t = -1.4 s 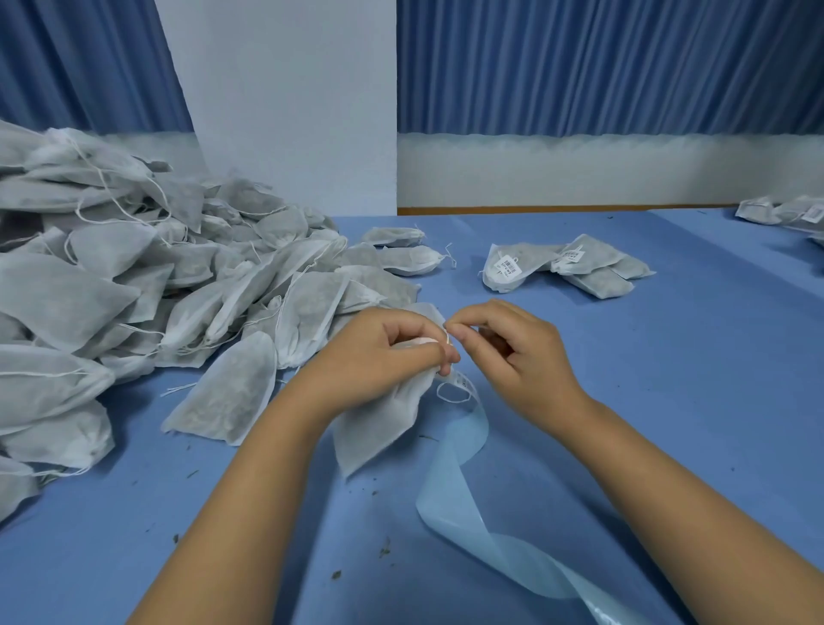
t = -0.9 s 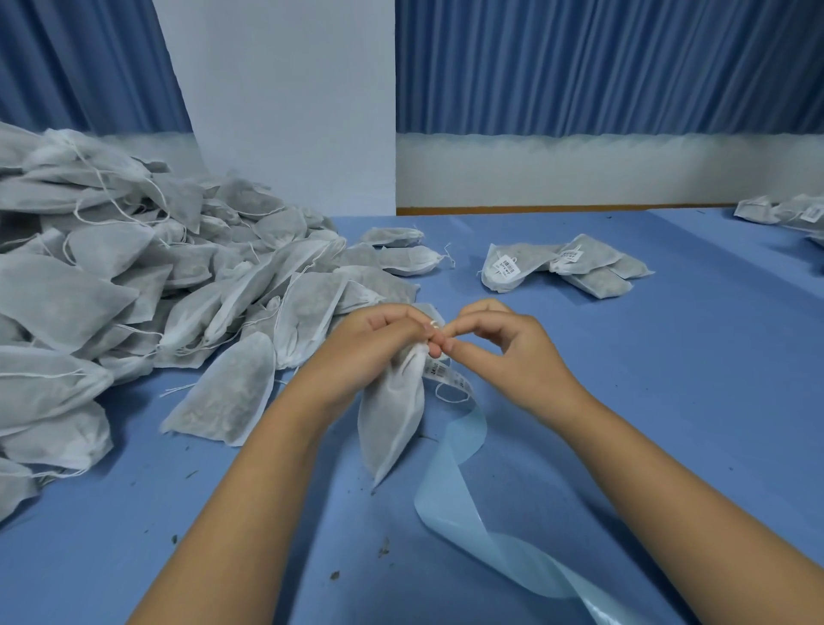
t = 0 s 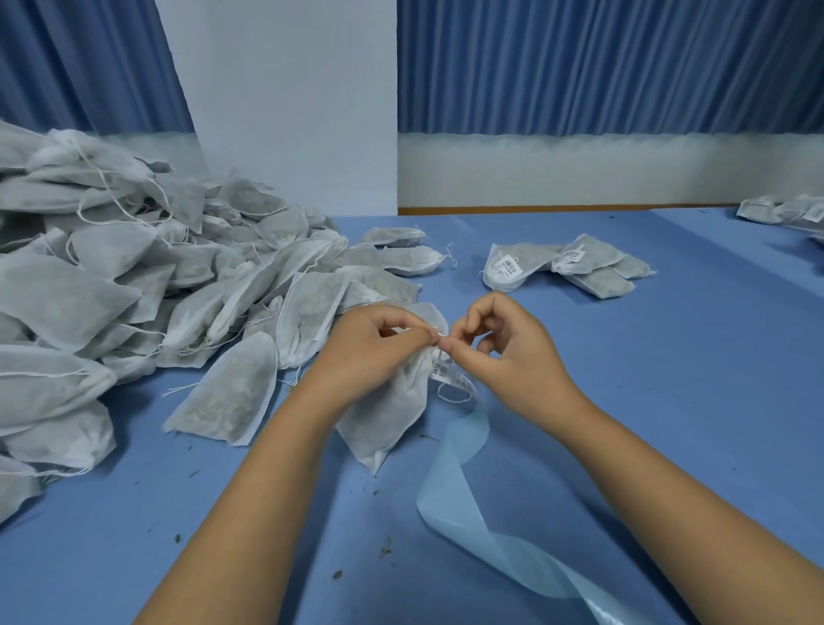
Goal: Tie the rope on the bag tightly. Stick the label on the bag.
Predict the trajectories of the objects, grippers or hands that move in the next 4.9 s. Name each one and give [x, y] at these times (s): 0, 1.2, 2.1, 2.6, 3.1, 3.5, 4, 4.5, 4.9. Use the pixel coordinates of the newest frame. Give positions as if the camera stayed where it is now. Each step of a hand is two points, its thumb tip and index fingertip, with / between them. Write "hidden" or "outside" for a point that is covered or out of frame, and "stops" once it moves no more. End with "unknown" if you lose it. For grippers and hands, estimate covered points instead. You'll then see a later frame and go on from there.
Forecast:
white mesh drawstring bag: [385, 412] [388, 418] [384, 433] [395, 418] [407, 356] [422, 361] [367, 388] [377, 379] [364, 366]
label roll with blue backing strip: [448, 478] [448, 478] [448, 478] [448, 478] [448, 478] [448, 478] [453, 474] [429, 458] [450, 455]
white barcode label: hidden hidden hidden hidden hidden hidden [475, 406] [440, 362] [439, 357]
left hand: [431, 331]/[442, 341] [429, 333]/[448, 339] [449, 342]/[452, 357] [422, 345]/[432, 348] [393, 278]/[395, 295] [434, 313]/[429, 316] [388, 340]/[385, 347] [399, 340]/[416, 347] [393, 335]/[409, 338]
right hand: [441, 344]/[467, 333] [450, 341]/[440, 334] [468, 314]/[467, 318] [489, 290]/[483, 298] [420, 350]/[421, 352] [434, 339]/[435, 340] [467, 393]/[444, 371] [442, 365]/[434, 344] [438, 364]/[432, 338]

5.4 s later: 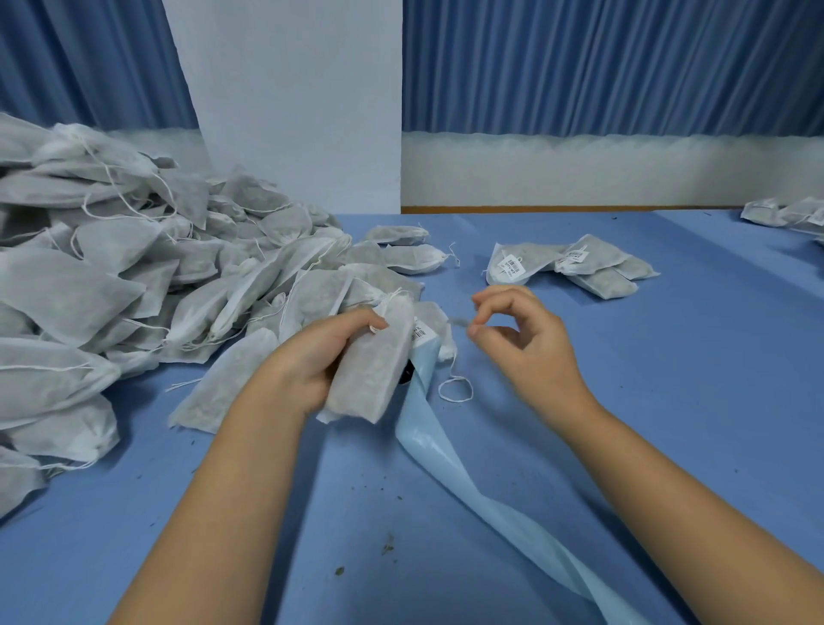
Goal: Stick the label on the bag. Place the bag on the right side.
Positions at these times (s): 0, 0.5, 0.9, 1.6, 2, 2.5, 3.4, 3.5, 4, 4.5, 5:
white mesh drawstring bag: [373, 362] [425, 398] [413, 392] [401, 391] [416, 408] [420, 401] [426, 360] [423, 349] [520, 279] stops
white mesh drawstring bag: [313, 302] [313, 302] [313, 302] [313, 302] [313, 302] [313, 302] [313, 302] [313, 302] [316, 301] [365, 286] [435, 312]
label roll with blue backing strip: [433, 447] [452, 460] stops
white barcode label: [461, 322] [466, 284] [449, 337] [492, 296] [445, 359] [440, 352] [430, 306] [421, 299] [473, 299] [527, 299] [527, 299]
left hand: [389, 330]/[395, 339] [445, 373]/[453, 360] [432, 364]/[433, 356] [417, 366]/[397, 369] [449, 383]/[449, 363] [437, 335]/[437, 365] [412, 295]/[426, 325] [404, 284]/[410, 326] [311, 330]/[290, 322] [362, 286]/[362, 307] [440, 307]/[421, 330]
right hand: [467, 329]/[473, 324] [453, 328]/[463, 281] [453, 328]/[454, 334] [501, 290]/[502, 292] [447, 344]/[441, 352] [436, 351]/[441, 336] [441, 337]/[446, 300] [437, 342]/[445, 287] [495, 303]/[512, 257] [453, 336]/[441, 330] [433, 341]/[427, 336]

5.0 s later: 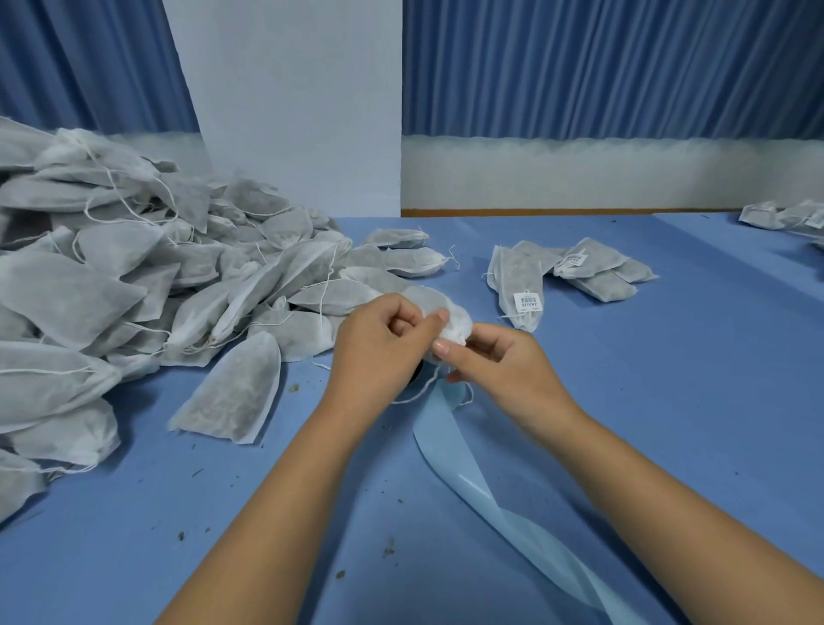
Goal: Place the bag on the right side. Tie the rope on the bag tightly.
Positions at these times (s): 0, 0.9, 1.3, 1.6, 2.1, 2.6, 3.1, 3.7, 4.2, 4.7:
white mesh drawstring bag: [436, 316] [435, 433] [422, 419] [397, 428] [377, 422] [386, 431] [375, 431] [376, 435] [373, 437] [373, 441]
left hand: [440, 310]/[422, 333] [452, 338]/[452, 347] [440, 325]/[454, 323] [432, 346]/[445, 349] [427, 340]/[438, 357] [445, 349]/[447, 364] [432, 346]/[438, 355] [434, 345]/[436, 361] [433, 353]/[437, 359] [436, 355]/[447, 368]
right hand: [433, 345]/[427, 339] [460, 321]/[451, 335] [455, 344]/[441, 341] [450, 347]/[439, 353] [451, 343]/[454, 325] [441, 361]/[437, 367] [435, 360]/[464, 348] [446, 359]/[469, 354] [449, 361]/[470, 356] [444, 364]/[445, 361]

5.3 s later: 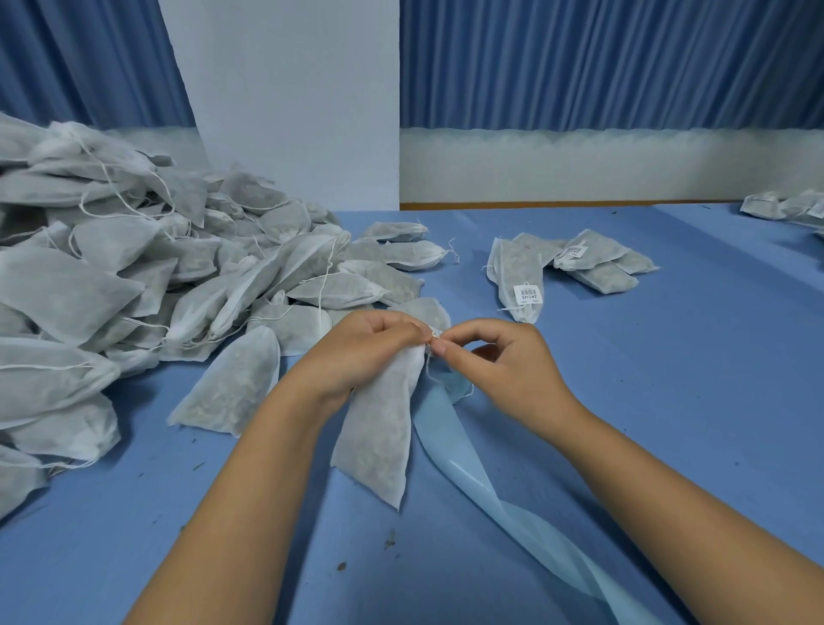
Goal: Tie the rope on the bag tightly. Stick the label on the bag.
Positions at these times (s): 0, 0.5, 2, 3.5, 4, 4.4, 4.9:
white mesh drawstring bag: [379, 427] [371, 429] [400, 363] [418, 345] [385, 376] [387, 382] [392, 365]
left hand: [436, 332]/[444, 339] [428, 342]/[431, 355] [399, 281]/[406, 297] [413, 316]/[410, 329] [397, 339]/[395, 349] [401, 346]/[405, 353] [402, 333]/[412, 334]
right hand: [433, 343]/[432, 345] [459, 326]/[457, 333] [424, 359]/[423, 359] [459, 324]/[455, 327] [450, 370]/[478, 377] [454, 379]/[445, 363] [450, 349]/[458, 360]

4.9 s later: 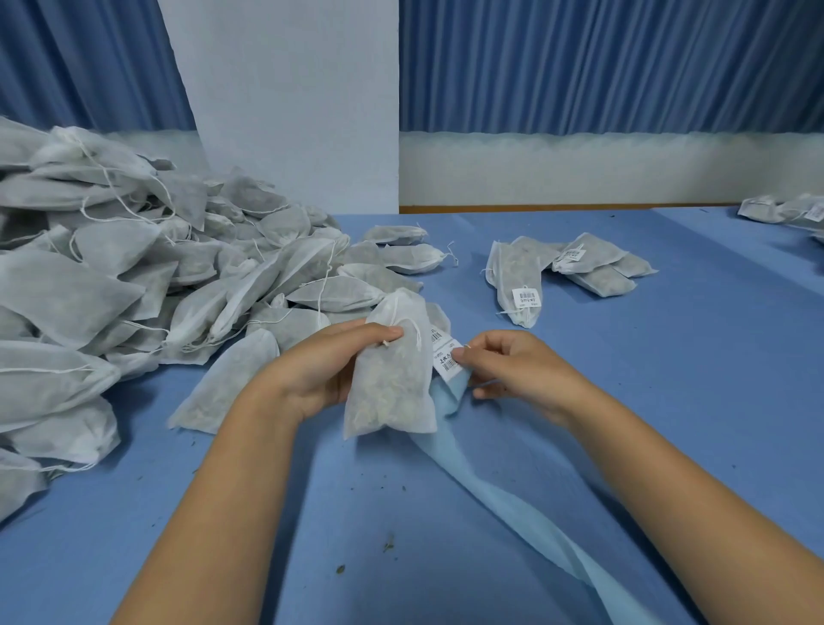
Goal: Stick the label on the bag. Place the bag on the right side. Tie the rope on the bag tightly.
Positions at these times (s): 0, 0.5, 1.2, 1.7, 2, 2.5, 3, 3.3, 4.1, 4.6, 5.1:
white mesh drawstring bag: [391, 369] [384, 367] [389, 372] [428, 397] [418, 383] [422, 393] [428, 389] [428, 383] [481, 273] [481, 301] [481, 301]
label roll with blue backing strip: [447, 452] [423, 451] [417, 470] [435, 454] stops
white barcode label: [448, 361] [433, 363] [477, 294] [461, 286] [457, 287] [438, 346] [435, 349] [437, 338] [507, 252] [499, 315] [499, 315]
left hand: [401, 336]/[411, 337] [399, 332]/[418, 339] [403, 341]/[408, 349] [442, 378]/[445, 373] [424, 366]/[427, 365] [433, 370]/[442, 357] [428, 334]/[445, 349] [431, 323]/[450, 341] [339, 312]/[347, 325] [319, 351]/[311, 358] [323, 339]/[314, 339]
right hand: [449, 352]/[457, 363] [438, 361]/[441, 331] [486, 308]/[491, 300] [450, 328]/[464, 290] [461, 315]/[464, 293] [442, 341]/[447, 342] [435, 343]/[450, 321] [441, 335]/[433, 351] [483, 312]/[482, 289] [454, 346]/[442, 337] [454, 347]/[439, 343]

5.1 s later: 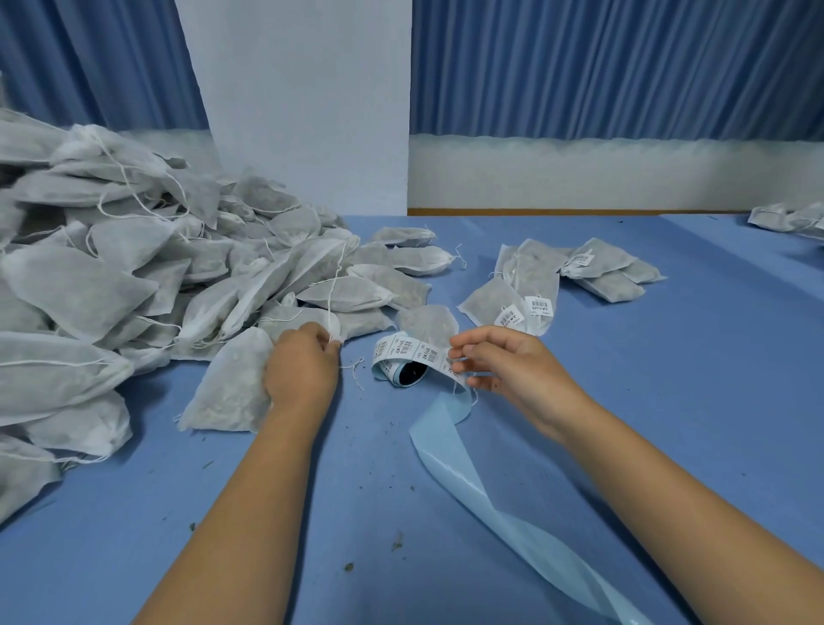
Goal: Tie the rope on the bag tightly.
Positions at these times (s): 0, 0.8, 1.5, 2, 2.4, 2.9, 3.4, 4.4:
white mesh drawstring bag: [315, 263] [321, 289] [319, 321] [363, 403] [366, 385] [370, 419] [379, 412] [378, 415]
left hand: [332, 338]/[324, 338] [459, 357]/[458, 360] [410, 334]/[409, 345] [403, 314]/[411, 333] [397, 291]/[413, 291] [448, 351]/[457, 371] [435, 339]/[447, 360] [434, 341]/[444, 357]
right hand: [464, 349]/[449, 344] [455, 335]/[443, 358] [476, 324]/[476, 338] [494, 312]/[485, 320] [442, 367]/[444, 379] [472, 324]/[463, 324] [450, 348]/[449, 345] [448, 352]/[464, 345]

